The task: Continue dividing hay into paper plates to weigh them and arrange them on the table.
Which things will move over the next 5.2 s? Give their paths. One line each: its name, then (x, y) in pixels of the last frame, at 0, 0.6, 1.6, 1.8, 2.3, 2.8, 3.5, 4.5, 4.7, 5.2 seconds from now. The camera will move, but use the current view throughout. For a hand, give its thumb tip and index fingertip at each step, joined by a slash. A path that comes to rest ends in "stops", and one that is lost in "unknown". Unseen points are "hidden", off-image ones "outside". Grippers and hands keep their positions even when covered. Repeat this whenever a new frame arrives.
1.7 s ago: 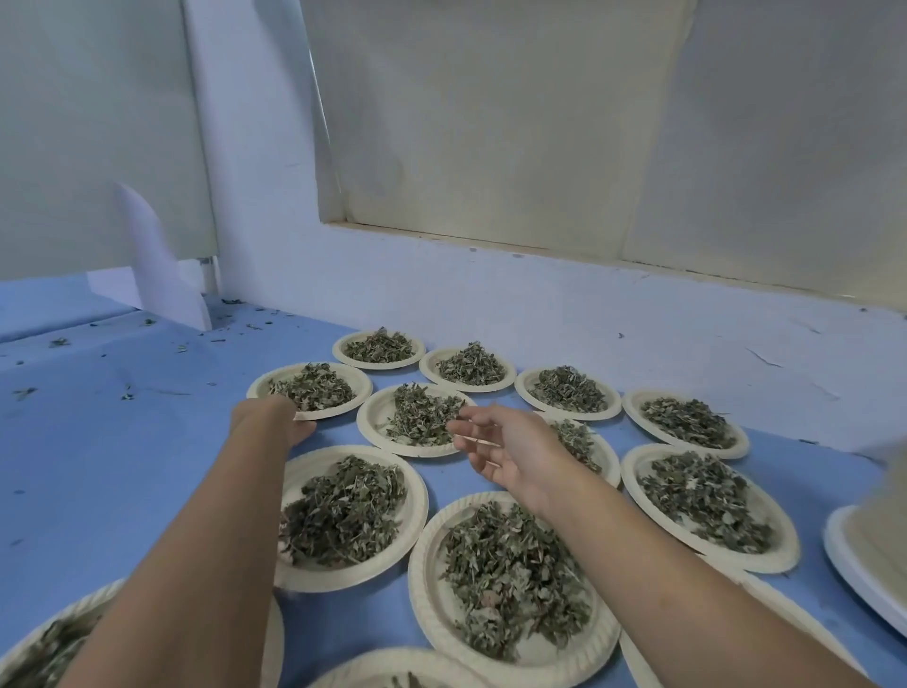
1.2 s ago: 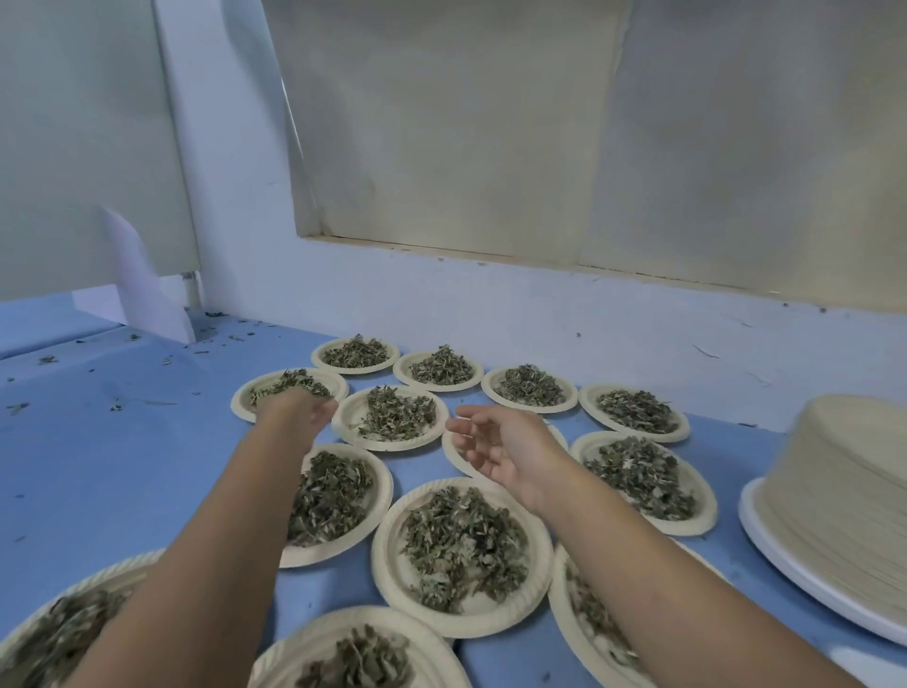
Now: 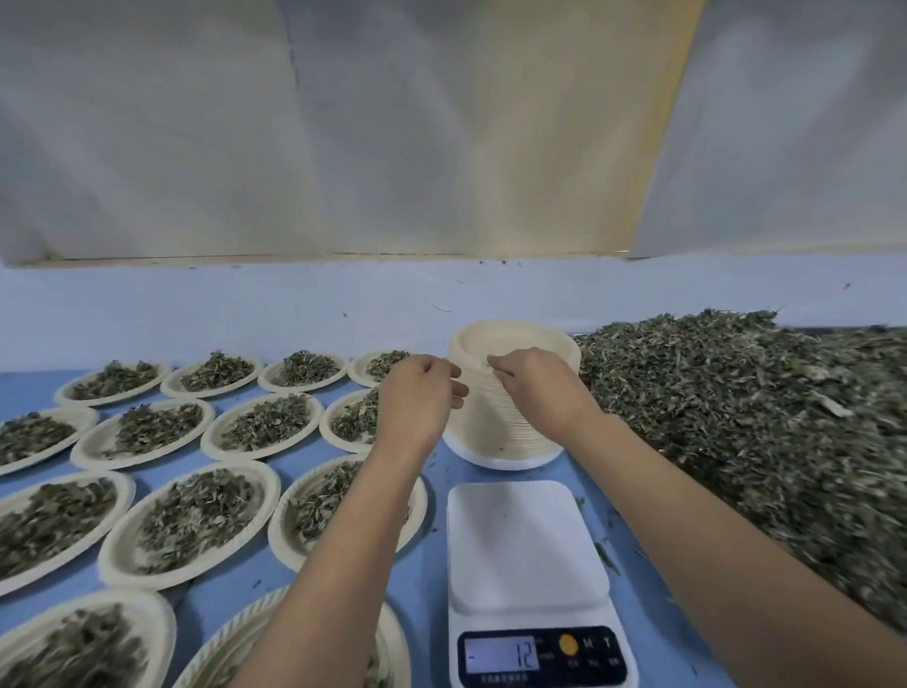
paper plate: (514, 345) (494, 332) (515, 517) (516, 526) (521, 537) stops
handful of hay: hidden hidden hidden hidden hidden hidden (693, 436) (650, 452) (656, 432) (662, 407)
left hand: (436, 363)/(460, 372) (437, 338)/(447, 358) (415, 478)/(432, 506) (409, 479)/(429, 509) (401, 493)/(421, 511) (544, 447)/(577, 452) (580, 440)/(614, 446) (576, 442)/(608, 451) (574, 442)/(603, 449) (541, 433)/(563, 435)
right hand: (503, 366)/(496, 366) (511, 387)/(488, 360) (581, 472)/(561, 466) (585, 473)/(573, 477) (590, 475)/(580, 479) (681, 447)/(683, 402) (628, 440)/(648, 461) (626, 443)/(626, 440) (654, 405)/(642, 407) (665, 371)/(652, 364)

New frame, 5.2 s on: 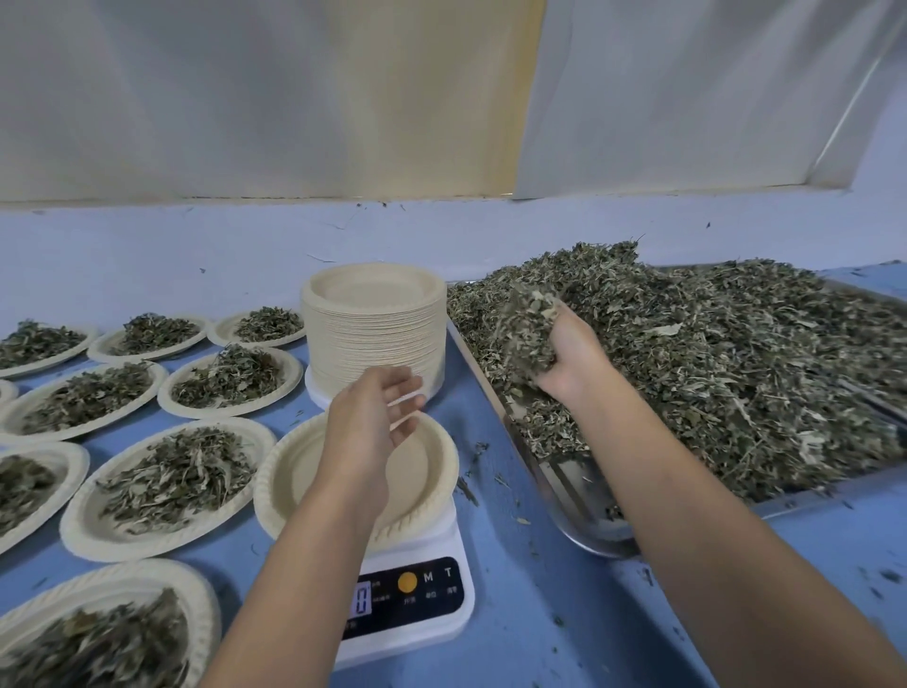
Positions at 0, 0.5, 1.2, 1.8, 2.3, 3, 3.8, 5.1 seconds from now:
handful of hay: (524, 338) (361, 401) (382, 432) (373, 423) (377, 435) (378, 438) (380, 445) (387, 452)
left hand: (389, 370)/(412, 370) (270, 359)/(307, 362) (280, 374)/(302, 365) (274, 377)/(301, 363) (272, 373)/(296, 361) (259, 361)/(293, 348) (260, 366)/(295, 352) (254, 372)/(289, 355)
right hand: (524, 300)/(515, 295) (322, 367)/(310, 375) (316, 387)/(305, 383) (317, 371)/(311, 362) (339, 361)/(336, 344) (342, 350)/(337, 337) (332, 383)/(329, 360) (329, 378)/(325, 351)

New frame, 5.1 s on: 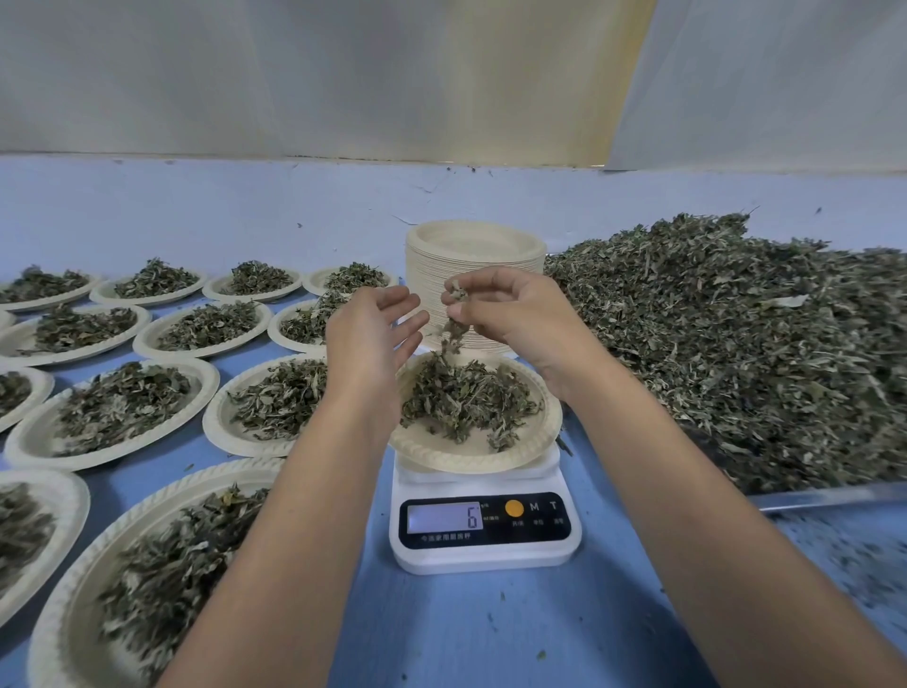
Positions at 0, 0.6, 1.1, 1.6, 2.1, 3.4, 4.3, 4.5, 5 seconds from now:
pinch of hay: hidden hidden hidden (618, 381) (626, 325) (484, 294) (543, 294) (608, 324) hidden
left hand: (381, 299)/(409, 288) (394, 298)/(426, 289) (486, 300)/(522, 294) (506, 302)/(542, 299) (475, 298)/(512, 289) (380, 290)/(413, 280) (449, 285)/(486, 278) (519, 284)/(558, 280) (567, 297)/(609, 297)
right hand: (448, 310)/(448, 284) (469, 315)/(449, 300) (629, 340)/(612, 339) (629, 386)/(616, 378) (632, 321)/(610, 313) (467, 307)/(469, 297) (533, 306)/(522, 298) (603, 322)/(601, 341) (636, 355)/(614, 348)

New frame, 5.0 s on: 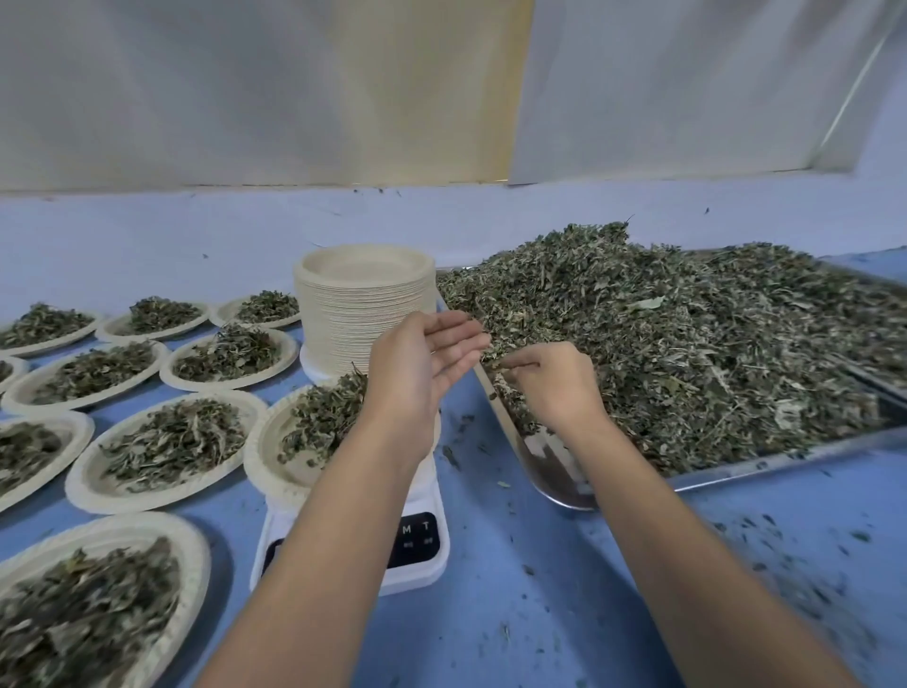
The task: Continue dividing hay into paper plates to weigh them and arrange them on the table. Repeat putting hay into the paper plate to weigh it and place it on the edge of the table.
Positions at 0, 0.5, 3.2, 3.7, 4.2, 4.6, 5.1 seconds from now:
paper plate: (342, 440) (342, 440) hidden outside outside outside hidden
handful of hay: (326, 420) (326, 420) hidden outside outside outside hidden
left hand: (431, 319)/(467, 318) (238, 337)/(273, 321) unknown
right hand: (520, 366)/(502, 360) (432, 338)/(419, 329) outside outside outside (206, 273)/(199, 285) (346, 276)/(338, 284)

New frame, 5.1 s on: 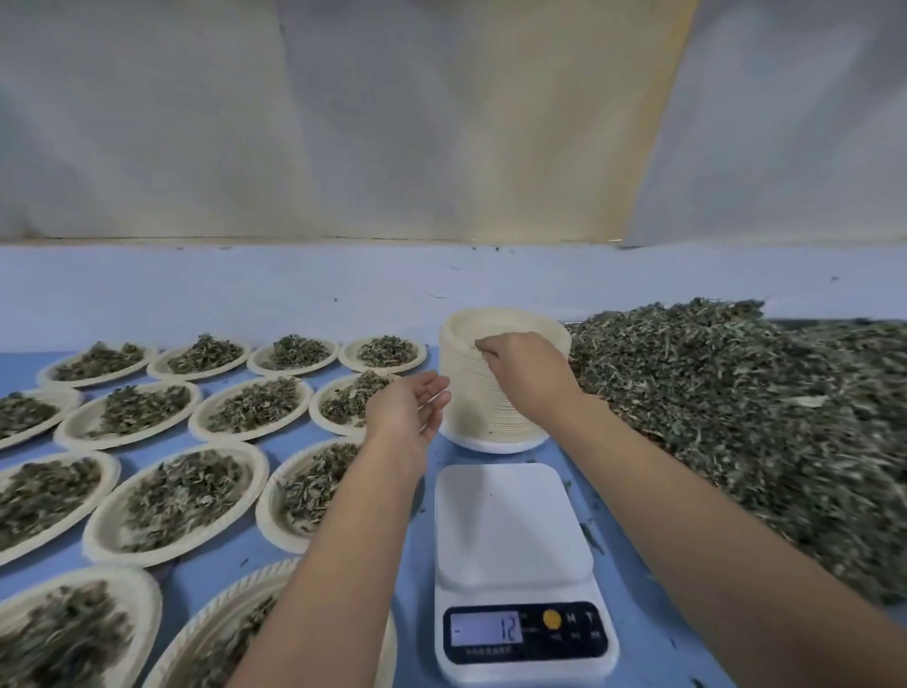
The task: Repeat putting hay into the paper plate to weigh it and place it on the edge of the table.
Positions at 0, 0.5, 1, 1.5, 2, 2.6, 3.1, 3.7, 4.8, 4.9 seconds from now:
paper plate: (506, 332) (506, 332) (505, 332) (498, 325) (507, 427) (508, 508) (510, 520) stops
left hand: (424, 388)/(439, 376) (422, 392)/(440, 373) (437, 395)/(453, 379) (445, 331)/(456, 343) (439, 421)/(436, 417) (398, 475)/(424, 483) (394, 476)/(407, 498) (576, 437)/(611, 442) (549, 436)/(584, 437) (545, 437)/(580, 437)
right hand: (496, 349)/(482, 352) (501, 354)/(482, 352) (511, 360)/(482, 346) (503, 367)/(477, 341) (582, 385)/(578, 362) (574, 459)/(590, 487) (571, 465)/(578, 481) (643, 477)/(678, 439) (640, 446)/(639, 444) (648, 424)/(645, 429)

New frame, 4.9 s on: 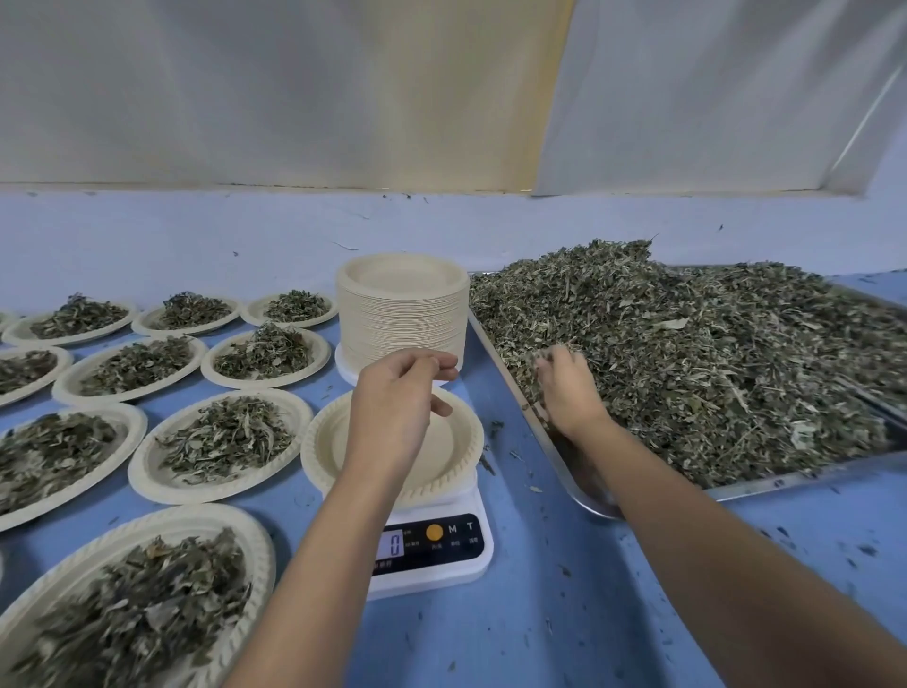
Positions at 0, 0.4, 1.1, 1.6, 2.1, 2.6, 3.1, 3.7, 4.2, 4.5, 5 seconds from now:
handful of hay: (544, 374) (465, 331) (399, 427) (395, 412) (389, 406) (390, 406) (393, 417) (394, 439) stops
left hand: (425, 363)/(457, 359) (350, 351)/(377, 335) (314, 345)/(331, 329) (317, 349)/(338, 334) (319, 355)/(341, 334) (322, 355)/(345, 337) (319, 356)/(341, 337) (320, 358)/(340, 340) (322, 362)/(343, 341) (329, 357)/(352, 340) (443, 337)/(473, 330)
right hand: (542, 356)/(542, 363) (461, 293)/(444, 308) (385, 386)/(363, 380) (383, 346)/(366, 341) (387, 329)/(375, 320) (383, 333)/(374, 325) (403, 372)/(368, 348) (396, 358)/(364, 359) (389, 361)/(359, 362) (401, 359)/(375, 354) (530, 376)/(543, 332)

